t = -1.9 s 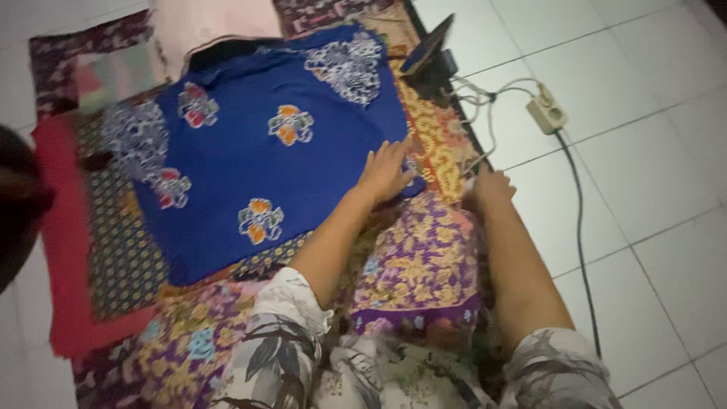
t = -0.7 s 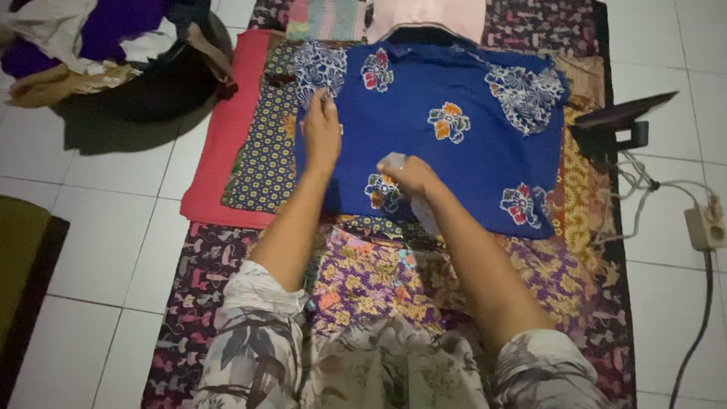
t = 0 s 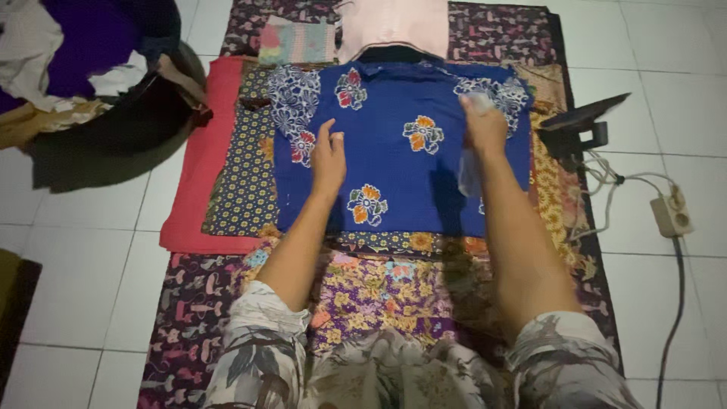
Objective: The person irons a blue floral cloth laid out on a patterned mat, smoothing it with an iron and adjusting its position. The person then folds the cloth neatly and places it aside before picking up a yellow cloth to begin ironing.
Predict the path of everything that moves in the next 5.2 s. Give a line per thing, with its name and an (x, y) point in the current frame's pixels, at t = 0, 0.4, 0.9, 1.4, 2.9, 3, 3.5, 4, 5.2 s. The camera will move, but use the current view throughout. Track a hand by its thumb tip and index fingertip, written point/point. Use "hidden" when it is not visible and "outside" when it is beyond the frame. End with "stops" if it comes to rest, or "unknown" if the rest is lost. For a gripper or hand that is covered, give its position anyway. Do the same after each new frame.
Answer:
blue floral cloth: (400, 148) (400, 148) (400, 148) (400, 148) (394, 142) (394, 143) (397, 138) (409, 138) (397, 126)
dark electric iron: (582, 127) (582, 127) (582, 127) (582, 127) (460, 171) (441, 183) (510, 187) (407, 149) (314, 170)
translucent spray bottle: (474, 142) (426, 183) (519, 215) hidden (555, 237) (555, 237) hidden hidden hidden
left hand: (338, 135)/(333, 120) (360, 133)/(354, 118) (430, 161)/(428, 145) (460, 193)/(462, 175) (386, 171)/(383, 153) (386, 169)/(383, 151) (396, 192)/(389, 146) (330, 150)/(332, 141) (285, 122)/(280, 110)
right hand: (461, 100)/(469, 107) (397, 158)/(401, 154) (491, 201)/(511, 201) (535, 210)/(557, 203) (450, 154)/(458, 155) (438, 172)/(449, 171) (504, 164)/(528, 169) (397, 147)/(408, 135) (309, 178)/(316, 168)

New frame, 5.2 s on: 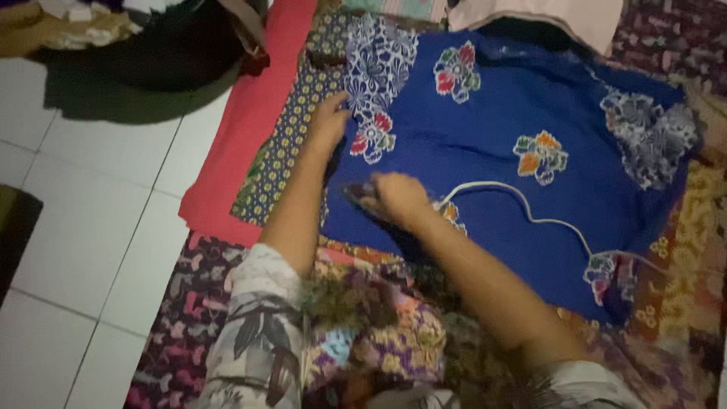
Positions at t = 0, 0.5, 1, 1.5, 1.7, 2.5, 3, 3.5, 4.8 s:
blue floral cloth: (494, 159) (497, 176) (506, 174) (497, 178) (500, 179) (475, 177) (478, 180) (474, 182) (484, 192)
dark electric iron: (377, 202) (500, 188) (470, 95) (458, 75) (466, 93) (555, 175) (610, 144) (626, 232) outside
left hand: (349, 111)/(346, 92) (406, 171)/(396, 132) (415, 188)/(392, 123) (422, 166)/(401, 109) (424, 167)/(403, 111) (498, 147)/(492, 116) (498, 151)/(491, 119) (526, 210)/(525, 176) (514, 252)/(521, 217)
right hand: (366, 201)/(376, 188) (485, 176)/(503, 168) (458, 88)/(476, 77) (445, 64)/(465, 57) (449, 77)/(467, 73) (551, 160)/(574, 162) (597, 124)/(615, 130) (618, 200)/(639, 210) (590, 288)/(606, 286)

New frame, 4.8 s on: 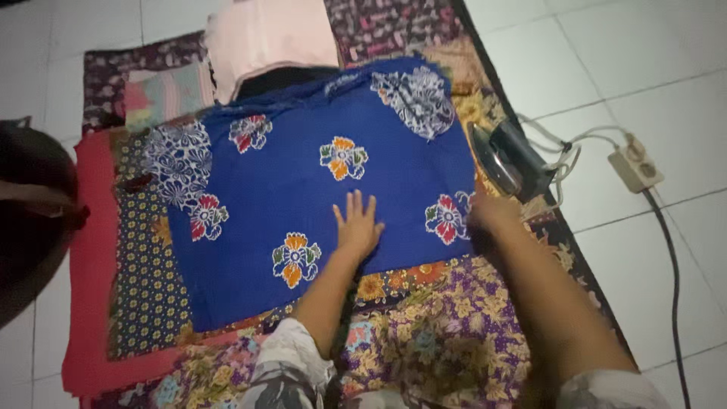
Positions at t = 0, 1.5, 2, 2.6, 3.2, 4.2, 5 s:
blue floral cloth: (320, 195) (281, 197) (285, 192) (282, 193) (271, 196) (279, 194) (278, 193)
dark electric iron: (509, 159) (509, 159) (509, 159) (509, 159) (509, 159) (333, 158) (356, 163)
left hand: (384, 224)/(373, 195) (359, 260)/(354, 253) (351, 241)/(332, 224) (349, 225)/(334, 206) (359, 237)/(353, 209) (314, 184)/(310, 176) (332, 188)/(316, 164)
right hand: (467, 214)/(479, 205) (304, 82)/(307, 56) (392, 177)/(398, 167) (375, 245)/(383, 214) (441, 177)/(441, 168) (322, 145)/(338, 135) (347, 155)/(363, 143)

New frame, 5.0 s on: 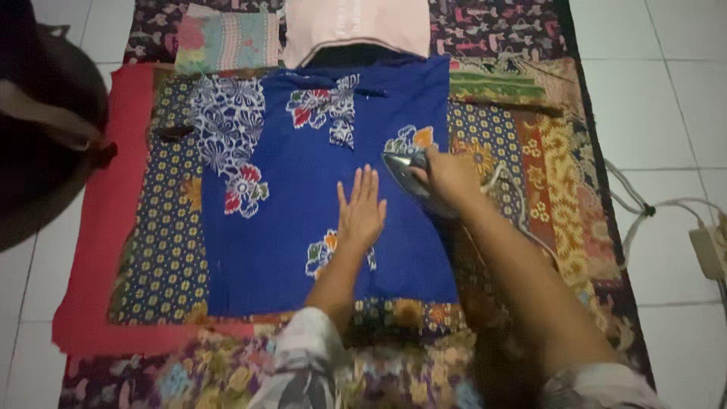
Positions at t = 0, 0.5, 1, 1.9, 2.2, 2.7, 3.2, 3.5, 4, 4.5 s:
blue floral cloth: (327, 191) (329, 184) (337, 192) (366, 162) (368, 158) (378, 182) (384, 186) (378, 188) (383, 184) (387, 187)
dark electric iron: (423, 182) (409, 98) (481, 171) (505, 169) (505, 169) (505, 169) (505, 169) (505, 169) (461, 187) (364, 136)
left hand: (384, 198)/(373, 169) (385, 198)/(376, 168) (346, 193)/(338, 165) (268, 221)/(267, 217) (278, 203)/(271, 184) (423, 253)/(425, 216) (417, 284)/(413, 230) (415, 283)/(417, 239) (352, 222)/(323, 195) (362, 252)/(308, 213)
right hand: (411, 169)/(429, 159) (396, 84)/(414, 76) (477, 138)/(498, 130) (237, 119)/(243, 118) (249, 65)/(251, 64) (452, 98)/(459, 89) (402, 148)/(403, 122) (442, 127)/(456, 103) (460, 170)/(476, 159) (348, 132)/(361, 120)

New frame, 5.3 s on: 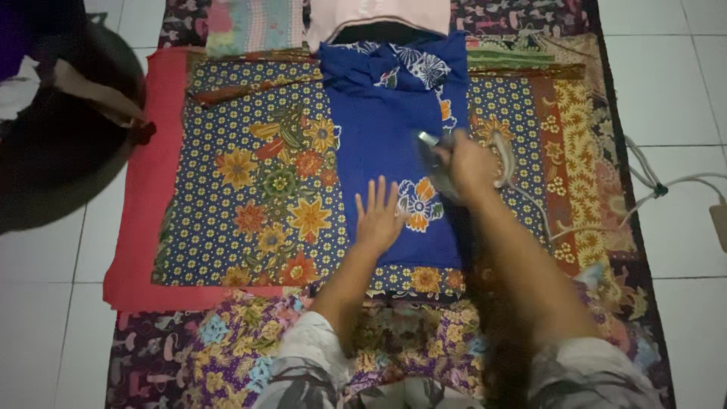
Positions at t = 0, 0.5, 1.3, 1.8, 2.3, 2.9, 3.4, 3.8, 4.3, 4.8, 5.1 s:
blue floral cloth: (398, 153) (399, 154) (399, 152) (398, 198) (402, 191) (401, 195) (402, 191) (402, 200) (402, 202) (406, 188) (402, 183)
dark electric iron: (445, 166) (535, 169) (535, 169) (520, 162) (523, 161) (491, 162) (488, 147) (401, 160) (403, 121) (392, 115) (386, 116)
left hand: (403, 209)/(388, 180) (401, 254)/(392, 223) (374, 244)/(382, 238) (381, 190)/(388, 176) (404, 100)/(414, 61) (438, 81)/(443, 69) (381, 112)/(376, 81) (365, 61)/(364, 57) (331, 89)/(332, 70) (332, 89)/(330, 65) (319, 38)/(327, 34)
right hand: (435, 156)/(451, 148) (471, 162)/(485, 159) (458, 250)/(446, 223) (525, 147)/(535, 146) (519, 139)/(543, 136) (484, 144)/(504, 134) (481, 148)/(496, 139) (401, 155)/(403, 150) (393, 120)/(409, 108) (386, 120)/(396, 100) (385, 123)/(397, 104)

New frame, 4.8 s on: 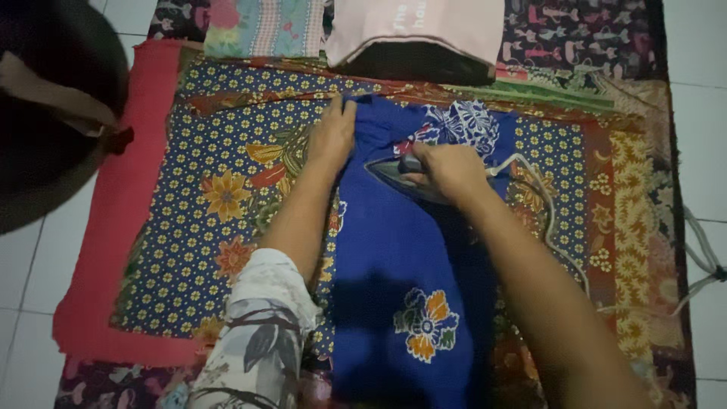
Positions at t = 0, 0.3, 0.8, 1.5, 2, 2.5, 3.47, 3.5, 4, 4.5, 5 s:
blue floral cloth: (418, 250) (414, 245) (423, 243) (410, 248) (405, 248) (407, 269) (403, 293) (405, 294) (411, 250) (411, 209) (404, 198)
dark electric iron: (413, 178) (406, 179) (381, 158) (443, 156) (458, 169) (516, 200) (552, 240) (552, 240) (552, 240) (552, 240) (538, 233)
left hand: (343, 129)/(344, 104) (335, 73)/(344, 69) (324, 106)/(331, 94) (372, 158)/(365, 137) (397, 187)/(388, 156) (387, 207)/(377, 179) (406, 375)/(405, 322) (408, 387)/(408, 326) (344, 295)/(362, 283) (352, 243)/(337, 211) (341, 208)/(335, 197)
right hand: (405, 179)/(417, 157) (402, 181)/(418, 162) (372, 153)/(387, 138) (433, 137)/(455, 130) (457, 153)/(481, 150) (513, 182)/(537, 179) (428, 397)/(433, 378) (431, 390)/(435, 371) (477, 298)/(457, 284) (453, 255)/(462, 242) (539, 211)/(563, 203)

